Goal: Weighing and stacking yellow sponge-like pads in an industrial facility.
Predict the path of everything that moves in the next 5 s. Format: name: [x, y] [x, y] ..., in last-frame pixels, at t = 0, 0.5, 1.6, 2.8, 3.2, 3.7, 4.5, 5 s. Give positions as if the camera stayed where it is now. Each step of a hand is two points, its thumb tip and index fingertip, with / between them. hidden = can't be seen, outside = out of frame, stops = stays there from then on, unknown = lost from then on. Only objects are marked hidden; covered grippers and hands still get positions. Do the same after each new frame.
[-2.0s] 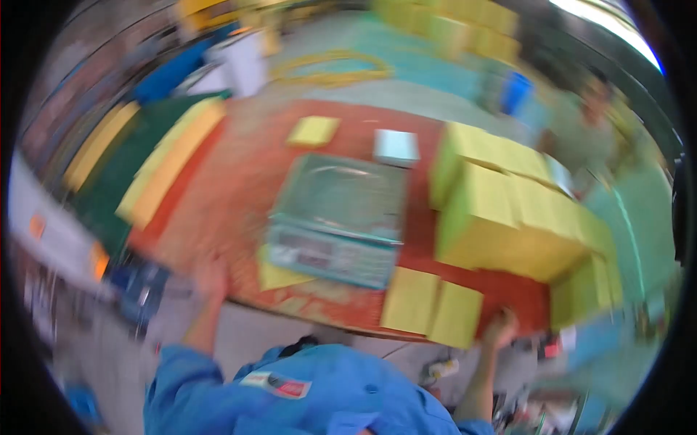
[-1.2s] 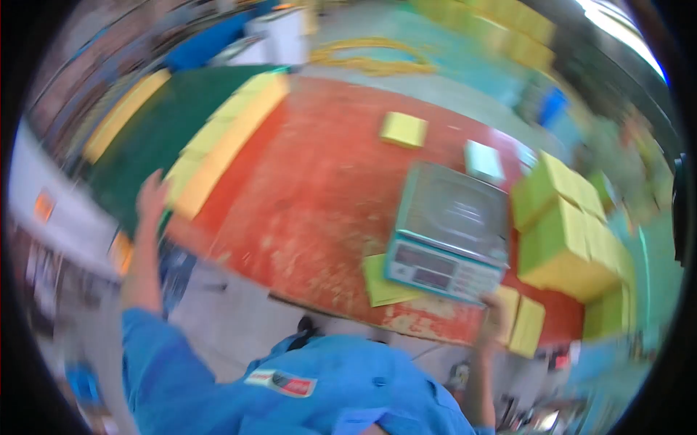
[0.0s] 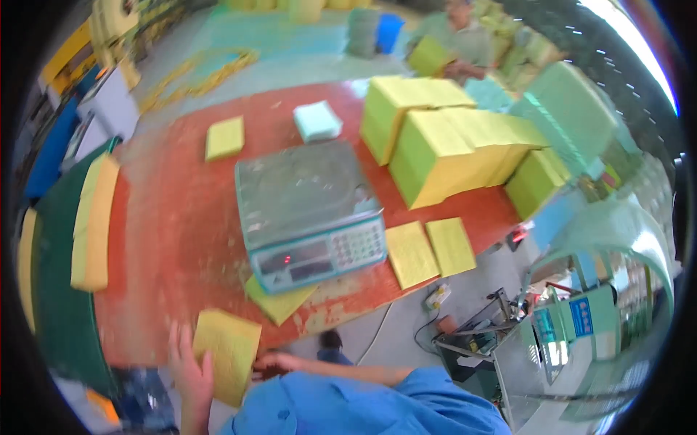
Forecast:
stack of yellow embossed pads: [227, 355] [224, 307] [304, 177] [302, 188] stops
stack of yellow embossed pads: [90, 262] [90, 262] [90, 262] [106, 264] [179, 339] [184, 347] [194, 352] [196, 285]
left hand: [202, 353]/[186, 329] [215, 321]/[205, 296] [243, 173]/[266, 170] [96, 253]/[96, 258] [171, 314]/[160, 291] [187, 359]/[186, 348] [178, 360]/[187, 343] [152, 309]/[172, 279]
right hand: [256, 365]/[243, 361] [273, 350]/[253, 301] [351, 143]/[333, 137] [216, 335]/[210, 327] [195, 319]/[195, 293] [201, 320]/[199, 312] [204, 330]/[193, 319] [246, 291]/[244, 260]

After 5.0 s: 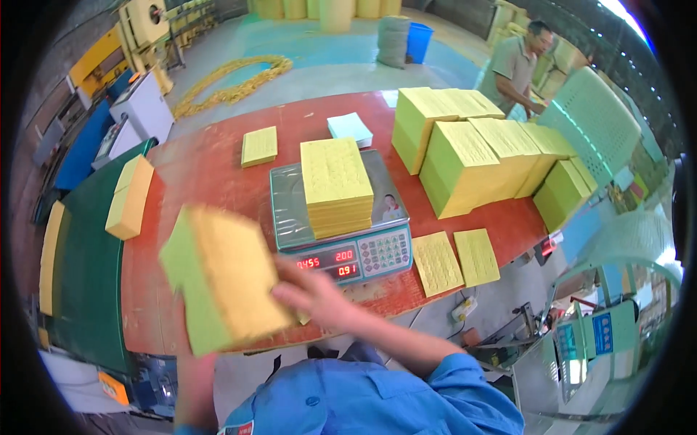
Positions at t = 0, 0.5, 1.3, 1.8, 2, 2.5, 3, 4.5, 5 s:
stack of yellow embossed pads: [337, 187] [337, 187] [337, 187] [337, 209] [333, 209] [331, 190] stops
stack of yellow embossed pads: [227, 278] [338, 139] [340, 146] [338, 146] [328, 143] stops
thin bunch of yellow sheets: hidden hidden hidden hidden hidden hidden hidden [332, 104] [347, 100]
left hand: [181, 298]/[204, 273] [302, 109]/[310, 125] [305, 119]/[307, 132] [277, 161]/[289, 160] [290, 172]/[303, 168] [210, 262]/[192, 249] [197, 319]/[184, 307] [333, 130]/[333, 120] [345, 129]/[340, 129]
right hand: [274, 288]/[274, 260] [366, 145]/[356, 143] [362, 158]/[356, 154] [372, 161]/[362, 154] [362, 159]/[350, 153] [419, 235]/[409, 232] [395, 299]/[393, 298] [392, 312]/[388, 307] [392, 310]/[387, 305]

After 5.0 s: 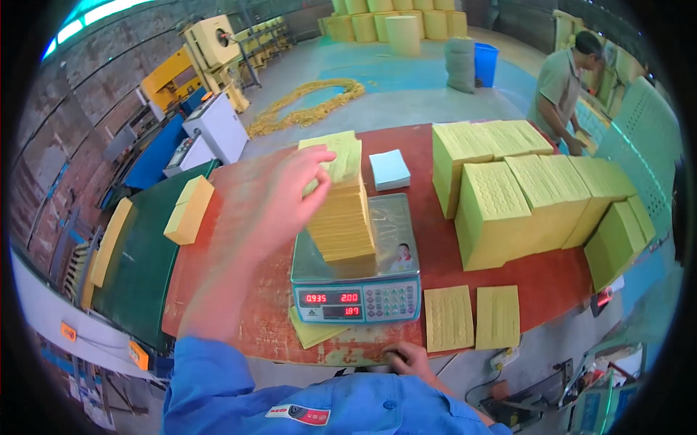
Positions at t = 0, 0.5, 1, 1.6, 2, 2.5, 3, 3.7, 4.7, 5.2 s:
stack of yellow embossed pads: [342, 237] [342, 237] [342, 237] [342, 237] [342, 237] [342, 237] [342, 237] [342, 237] [340, 237] [376, 259]
stack of yellow embossed pads: [333, 190] [333, 190] [333, 190] [333, 190] [333, 190] [333, 190] [333, 190] [333, 190] [331, 185] [363, 204]
thin bunch of yellow sheets: [335, 156] [378, 332] [459, 328] [447, 315] stops
left hand: [328, 187]/[322, 187] [352, 368]/[355, 359] [306, 356]/[310, 346] [425, 346]/[421, 329] [428, 345]/[423, 331] [428, 343]/[426, 330] [433, 345]/[427, 330] [295, 306]/[300, 296] [308, 163]/[330, 179] [343, 180]/[357, 188]
right hand: [390, 355]/[387, 350] [380, 346]/[381, 328] [468, 339]/[476, 321] [472, 319]/[476, 299] [469, 324]/[470, 304] [467, 319]/[468, 299] [472, 317]/[469, 303] [492, 291]/[494, 276] [367, 188]/[366, 184] [419, 272]/[421, 270]

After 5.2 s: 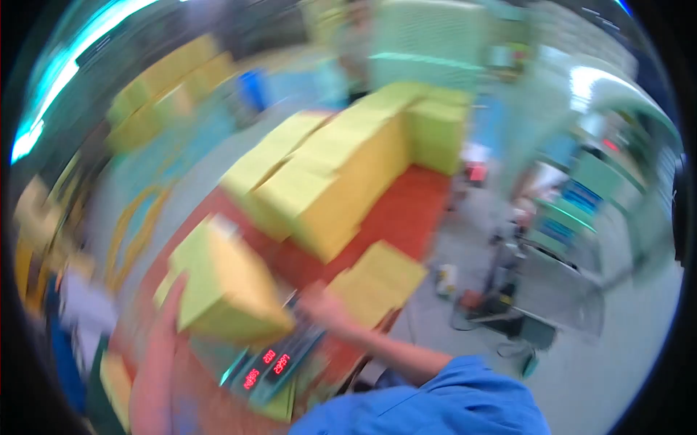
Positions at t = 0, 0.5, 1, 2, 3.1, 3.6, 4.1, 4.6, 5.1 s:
stack of yellow embossed pads: [256, 313] [289, 302] [413, 236] [443, 168] [432, 174] stops
stack of yellow embossed pads: [205, 279] [241, 272] [381, 226] [434, 137] stops
left hand: [180, 274]/[197, 272] [195, 281]/[210, 281] [338, 244]/[352, 246] [413, 133]/[408, 154] outside outside outside outside [209, 424]/[195, 416]
right hand: [297, 294]/[298, 290] [311, 298]/[305, 297] [425, 243]/[409, 244] [441, 196]/[445, 187] [388, 390]/[385, 389] [387, 392]/[384, 388] [399, 395]/[397, 391] [355, 396]/[352, 390] [323, 384]/[328, 381]

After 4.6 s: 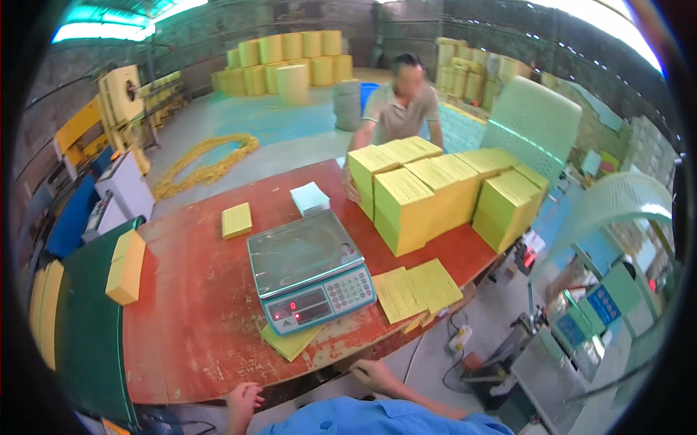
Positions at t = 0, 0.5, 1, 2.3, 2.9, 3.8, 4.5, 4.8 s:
left hand: [253, 390]/[257, 389] [204, 332]/[197, 319] [212, 316]/[203, 301] [221, 323]/[211, 310] stops
right hand: [352, 372]/[352, 368] [334, 348]/[339, 348] [332, 345]/[339, 345] [383, 331]/[405, 332] [386, 331]/[406, 326] [386, 329]/[407, 328] [379, 328]/[403, 331] [377, 327]/[401, 332]

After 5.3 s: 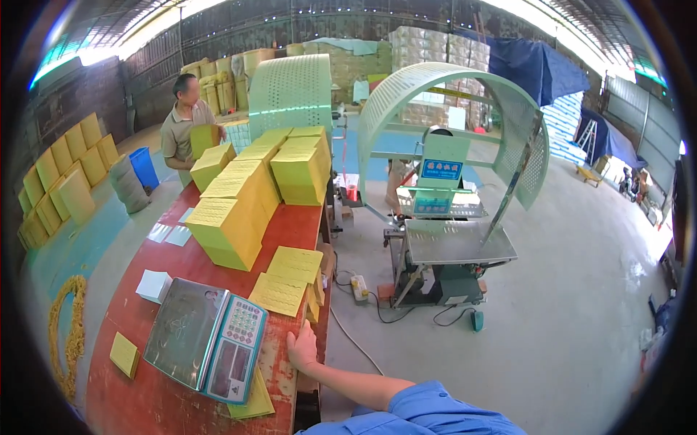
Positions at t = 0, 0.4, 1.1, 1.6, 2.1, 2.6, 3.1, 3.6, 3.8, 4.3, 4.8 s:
stack of yellow embossed pads: hidden hidden hidden hidden hidden hidden outside outside outside outside [164, 311]
right hand: [288, 334]/[306, 321] [293, 332]/[308, 319] [299, 317]/[309, 303] [319, 338]/[316, 335] outside outside outside outside outside outside [181, 305]/[166, 287]

